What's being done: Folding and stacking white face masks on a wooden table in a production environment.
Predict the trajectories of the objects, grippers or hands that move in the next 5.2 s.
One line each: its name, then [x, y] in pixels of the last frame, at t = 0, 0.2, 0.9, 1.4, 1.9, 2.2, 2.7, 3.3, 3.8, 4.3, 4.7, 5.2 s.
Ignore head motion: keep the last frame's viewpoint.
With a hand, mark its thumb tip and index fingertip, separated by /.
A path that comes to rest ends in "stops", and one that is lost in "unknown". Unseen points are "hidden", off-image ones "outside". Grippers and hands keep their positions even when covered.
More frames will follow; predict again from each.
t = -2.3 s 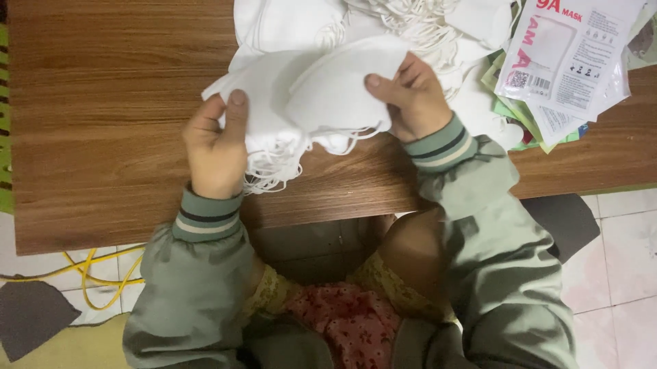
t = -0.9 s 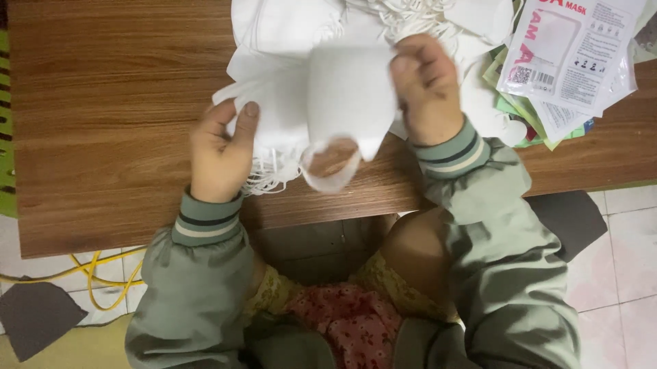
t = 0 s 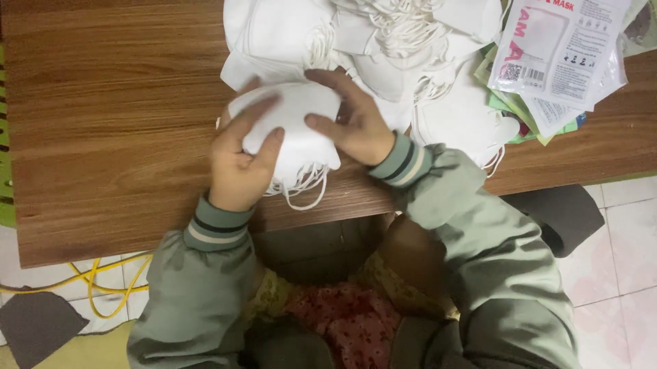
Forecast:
stack of white masks: [287, 125] [201, 92] [170, 92] [212, 105] [252, 118] [272, 125] [106, 86] [92, 86] [112, 84] [308, 168] [309, 166] [292, 168]
white folded mask: hidden [306, 104] [299, 101] [356, 120] [320, 113] [285, 124] hidden hidden hidden hidden hidden hidden
white folded mask: hidden hidden hidden hidden [239, 70] [239, 70] [246, 80] [242, 74] [268, 44] [321, 166] [316, 166] hidden
left hand: [280, 129]/[273, 98] [180, 98]/[178, 88] [141, 99]/[134, 87] [187, 103]/[195, 92] [237, 109]/[244, 97] [248, 109]/[250, 101] [48, 93]/[60, 92] [31, 99]/[54, 96] [75, 96]/[76, 91] [287, 130]/[293, 141] [298, 142]/[293, 137] [265, 144]/[265, 141]
right hand: [308, 118]/[308, 73] [343, 86]/[340, 66] [312, 118]/[325, 89] [383, 100]/[373, 96] [355, 96]/[353, 75] [319, 113]/[316, 89] [273, 92]/[260, 87] [238, 49]/[228, 46] outside [318, 138]/[318, 127] [311, 131]/[315, 122] [308, 50]/[311, 41]

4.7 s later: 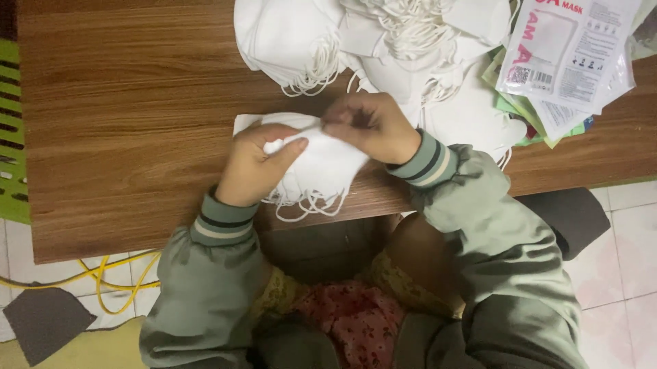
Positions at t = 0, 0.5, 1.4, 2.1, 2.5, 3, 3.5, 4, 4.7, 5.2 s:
stack of white masks: [316, 164] [243, 175] [262, 185] [256, 187] [287, 180] [295, 165] [283, 161] [287, 161] [292, 185] [292, 185]
small bunch of white masks: hidden hidden [270, 59] [332, 103] [344, 102] [354, 102] [346, 89] stops
stack of white masks: hidden hidden hidden hidden hidden hidden [356, 99] [363, 93] [315, 141] [317, 148]
left hand: [306, 141]/[301, 136] [274, 143]/[273, 139] [291, 153]/[288, 150] [271, 141]/[272, 136] [280, 138]/[279, 133] [270, 134]/[268, 127] [250, 113]/[244, 103] [307, 157]/[304, 137] [285, 128]/[299, 124] [295, 131]/[307, 127]
right hand: [319, 130]/[323, 121] [316, 50]/[319, 41] [299, 44]/[296, 21] [357, 86]/[356, 62] [376, 88]/[375, 68] [371, 105]/[375, 76] [380, 85]/[385, 74] [397, 83]/[403, 71] [332, 132]/[337, 110] [329, 137]/[337, 119]

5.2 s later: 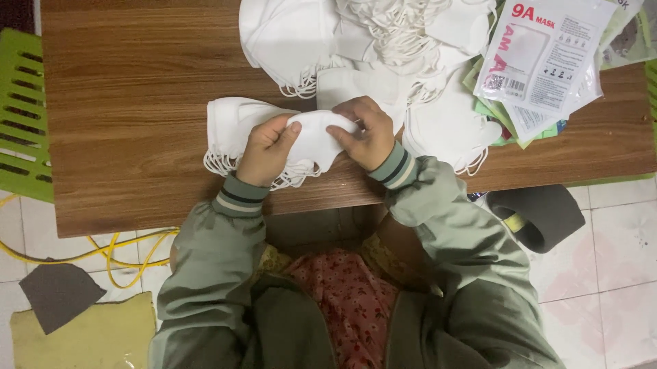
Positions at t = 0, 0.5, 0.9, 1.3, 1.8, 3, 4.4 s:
stack of white masks: [316, 137] [316, 134] [323, 142] [320, 141] [257, 102] [270, 106] [318, 139]
white folded mask: hidden hidden hidden hidden [342, 95] [357, 114] [332, 139]
left hand: [297, 121]/[308, 118] [294, 116]/[306, 114] [284, 119]/[298, 118] [297, 121]/[312, 119] [221, 93]/[236, 91] [235, 93]/[248, 91] [294, 120]/[308, 118]
right hand: [327, 127]/[335, 112] [338, 118]/[341, 114] [344, 122]/[350, 117] [334, 121]/[340, 120] [347, 99]/[351, 63] [371, 110]/[370, 95] [333, 119]/[336, 114]

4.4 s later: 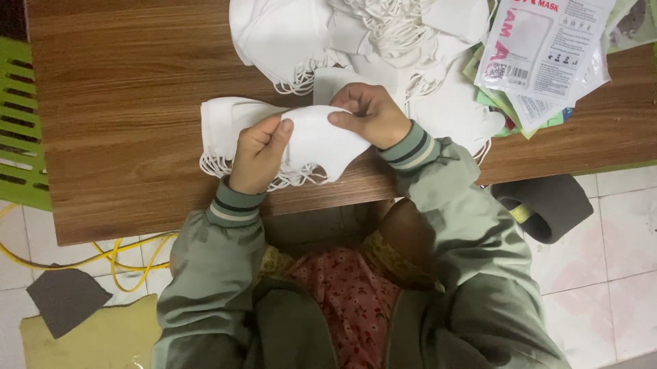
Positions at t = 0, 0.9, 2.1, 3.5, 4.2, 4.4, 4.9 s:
stack of white masks: [313, 138] [283, 118] [325, 152] [273, 112] [318, 140] [319, 141] [229, 89]
white folded mask: hidden [350, 111] [332, 152] hidden hidden hidden hidden
white folded mask: hidden hidden hidden [345, 124] [326, 142] [325, 143] hidden
left hand: [287, 120]/[302, 117] [243, 104]/[255, 96] [300, 127]/[312, 118] [250, 108]/[257, 96] [290, 123]/[300, 109] [299, 127]/[297, 106] [191, 104]/[195, 89]
right hand: [328, 118]/[330, 111] [353, 110]/[354, 80] [319, 132]/[324, 123] [354, 101]/[351, 94] [320, 120]/[321, 117] [319, 118]/[321, 114] [315, 101]/[321, 90]

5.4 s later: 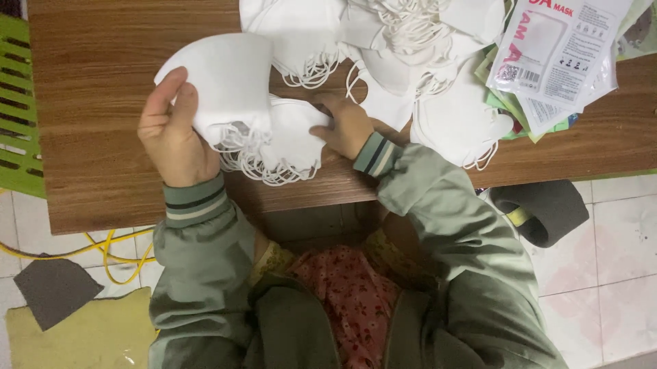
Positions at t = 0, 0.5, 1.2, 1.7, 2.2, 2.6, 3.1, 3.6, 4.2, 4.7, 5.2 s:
stack of white masks: [224, 82] [257, 86] [272, 97] [220, 84] [239, 90] [301, 114] [300, 118] [300, 121] [212, 82] [207, 83] [288, 109]
white folded mask: [300, 131] [357, 86] [278, 97] hidden hidden hidden hidden hidden hidden hidden hidden
white folded mask: hidden hidden hidden [297, 133] [345, 96] [314, 114] [309, 123] [307, 126] hidden hidden hidden
white folded mask: hidden hidden hidden hidden hidden hidden hidden hidden [294, 124] [321, 91] [309, 108]
left hand: [191, 88]/[180, 73] [230, 87]/[228, 75] [236, 91]/[244, 91] [171, 78]/[187, 75] [207, 85]/[218, 85] [268, 99]/[270, 123] [268, 101]/[282, 107] [262, 94]/[290, 102] [157, 70]/[179, 69] [161, 84]/[177, 66] [248, 86]/[269, 90]
right hand: [312, 131]/[313, 99] [384, 78]/[389, 70] [336, 93]/[337, 85] [313, 136]/[325, 87] [377, 82]/[375, 72] [346, 99]/[340, 89] [334, 108]/[333, 94] [331, 110]/[330, 95] [297, 129]/[308, 98] [353, 80]/[352, 74] [345, 88]/[343, 97]

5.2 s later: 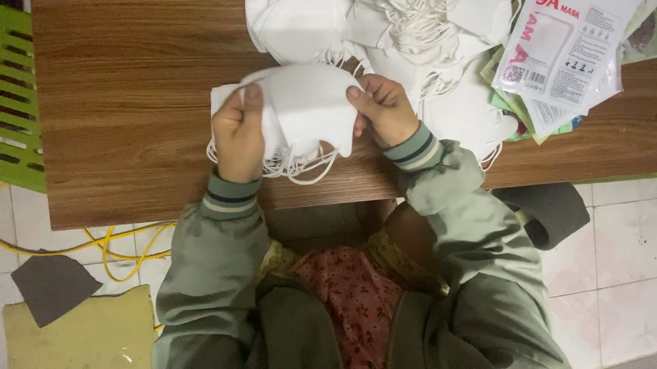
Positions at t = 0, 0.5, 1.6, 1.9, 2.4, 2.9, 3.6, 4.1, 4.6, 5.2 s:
stack of white masks: [293, 108] [300, 115] [267, 101] [302, 121] [316, 116] [316, 124] [283, 118] [305, 113] [320, 76] [327, 87]
left hand: [253, 84]/[274, 89] [280, 94]/[286, 91] [245, 100]/[241, 87] [296, 117]/[294, 93] [291, 111]/[279, 104] [291, 109]/[294, 97] [291, 135]/[300, 86] [336, 136]/[327, 103] [313, 81]/[306, 60] [318, 85]/[322, 73]
right hand: [350, 88]/[347, 97] [334, 101]/[335, 105] [293, 123]/[304, 73] [331, 102]/[322, 62] [309, 139]/[322, 94] [324, 143]/[330, 112] [300, 142]/[303, 122] [309, 124]/[309, 94] [361, 86]/[345, 64] [365, 93]/[355, 73]

